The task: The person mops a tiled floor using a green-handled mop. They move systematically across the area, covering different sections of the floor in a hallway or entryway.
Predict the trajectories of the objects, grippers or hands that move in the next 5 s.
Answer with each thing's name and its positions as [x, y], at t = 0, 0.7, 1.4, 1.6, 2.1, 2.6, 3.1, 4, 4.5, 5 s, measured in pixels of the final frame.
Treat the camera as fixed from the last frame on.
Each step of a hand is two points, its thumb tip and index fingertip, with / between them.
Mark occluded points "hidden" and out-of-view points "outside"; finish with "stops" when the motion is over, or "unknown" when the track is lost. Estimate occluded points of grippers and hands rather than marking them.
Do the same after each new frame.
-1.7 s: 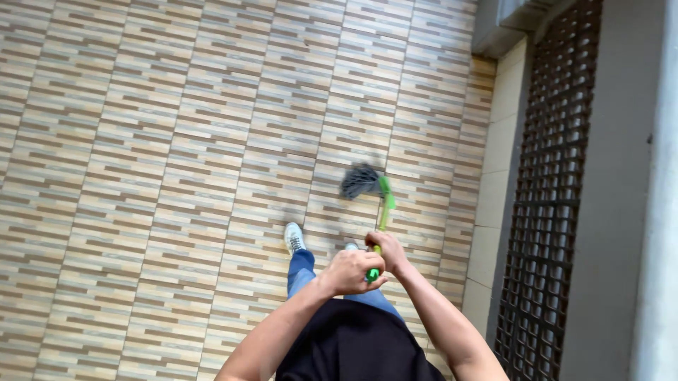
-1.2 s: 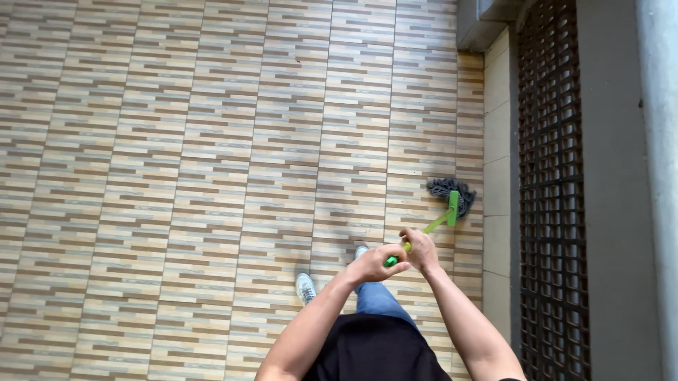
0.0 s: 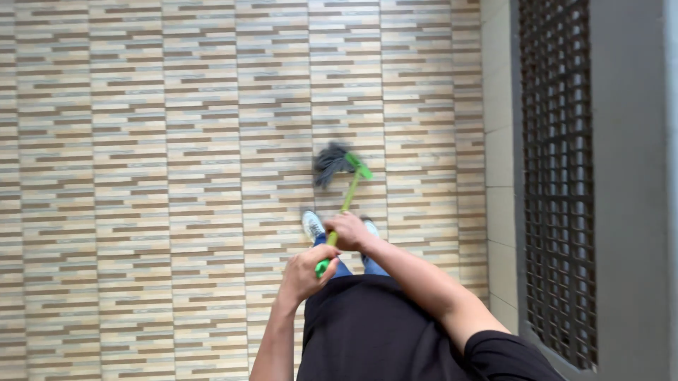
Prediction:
green-handled string mop: [352, 190] [402, 219] [240, 306] [290, 291] [429, 282] [319, 301] [179, 379] [436, 355] outside outside
left hand: [338, 259]/[335, 259] [367, 288]/[369, 284] outside outside [399, 359]/[399, 353] outside outside outside outside outside
right hand: [328, 240]/[328, 234] [375, 250]/[372, 244] [227, 358]/[229, 356] [270, 342]/[268, 336] [400, 313]/[399, 300] [284, 328]/[277, 323] outside [400, 356]/[399, 342] outside outside

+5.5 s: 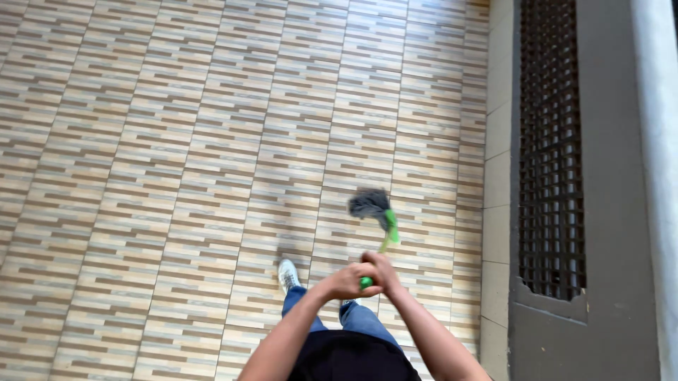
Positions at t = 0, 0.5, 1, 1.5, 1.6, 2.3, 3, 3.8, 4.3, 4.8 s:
green-handled string mop: [386, 241] [448, 274] [224, 289] [266, 301] [325, 307] [435, 347] outside outside outside outside
left hand: [381, 290]/[379, 285] [400, 294]/[399, 294] [201, 372]/[194, 379] [252, 379]/[247, 380] [304, 375]/[303, 372] outside outside outside outside outside
right hand: [360, 267]/[360, 263] [392, 276]/[395, 272] [204, 339]/[204, 340] [248, 346]/[251, 339] [298, 343]/[300, 335] [389, 363]/[388, 360] outside outside outside outside

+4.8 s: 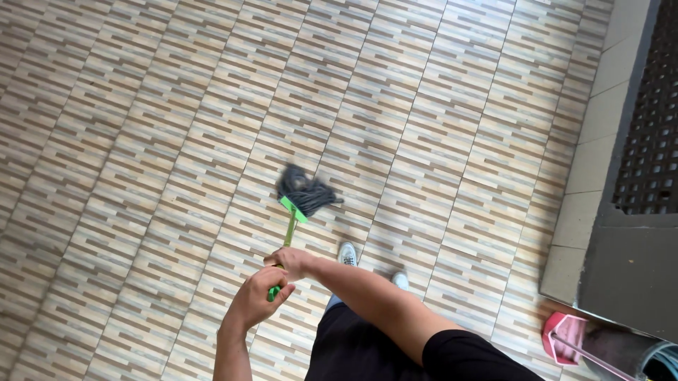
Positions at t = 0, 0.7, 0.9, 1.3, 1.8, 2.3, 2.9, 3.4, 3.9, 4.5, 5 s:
green-handled string mop: [290, 228] [487, 293] [513, 317] [435, 291] [279, 288] [428, 353] outside [263, 380] outside outside outside
left hand: [294, 286]/[283, 294] [462, 324]/[461, 319] [477, 360]/[476, 351] [370, 305]/[371, 306] [278, 372]/[267, 372] outside outside outside outside outside outside
right hand: [275, 272]/[274, 273] [437, 299]/[438, 296] [460, 324]/[461, 315] [367, 286]/[372, 285] [263, 324]/[266, 323] [374, 369]/[379, 370] outside outside outside outside outside

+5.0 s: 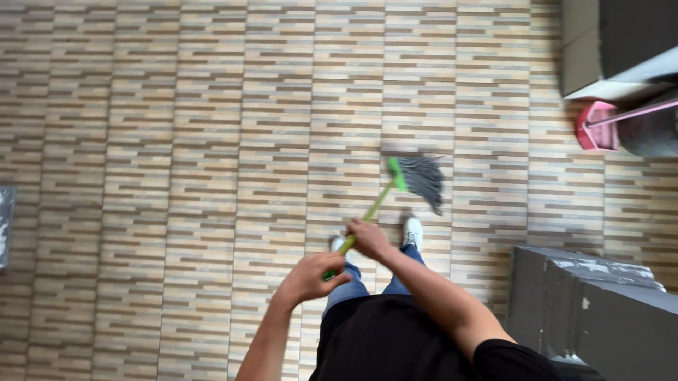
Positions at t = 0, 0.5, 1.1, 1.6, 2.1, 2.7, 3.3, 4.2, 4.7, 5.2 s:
green-handled string mop: [379, 199] [242, 238] [433, 272] [380, 274] [186, 325] [367, 336] [407, 342] [261, 378] outside outside
left hand: [351, 277]/[335, 276] [248, 314]/[241, 319] [427, 345]/[421, 333] [354, 354]/[353, 343] outside outside outside outside outside outside
right hand: [351, 242]/[348, 236] [247, 276]/[246, 277] [416, 290]/[413, 284] [354, 292]/[363, 291] [202, 359]/[201, 359] [343, 355]/[343, 347] [369, 347]/[376, 347] outside outside outside

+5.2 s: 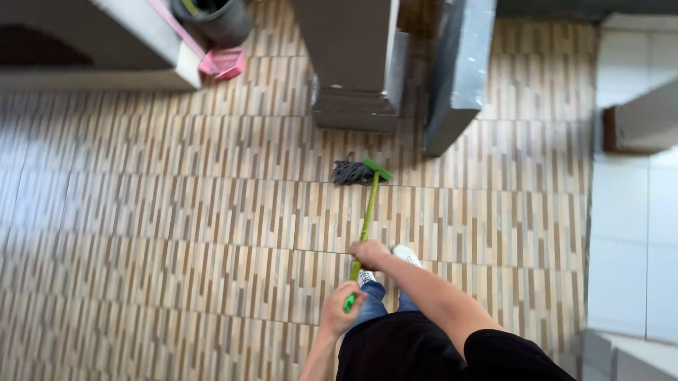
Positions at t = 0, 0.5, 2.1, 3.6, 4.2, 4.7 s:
green-handled string mop: [371, 203] [421, 234] [353, 311] [368, 344] [411, 366] outside
left hand: [368, 295]/[363, 299] [398, 325]/[393, 325] outside outside outside outside
right hand: [366, 263]/[361, 261] [375, 284]/[381, 277] [330, 364]/[337, 361] outside/[341, 374] outside outside

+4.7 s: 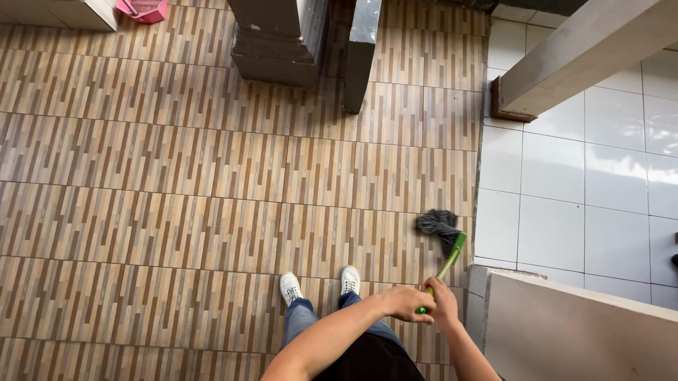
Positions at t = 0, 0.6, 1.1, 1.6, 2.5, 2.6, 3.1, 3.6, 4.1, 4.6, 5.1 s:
green-handled string mop: [448, 265] [290, 260] [208, 309] [408, 326] [174, 378] outside outside outside outside outside outside
left hand: [432, 324]/[424, 316] [266, 351]/[256, 348] outside outside outside outside outside outside outside outside outside
right hand: [424, 289]/[424, 292] [271, 304]/[271, 300] [212, 352]/[208, 352] [367, 357]/[367, 345] outside outside outside outside outside outside outside

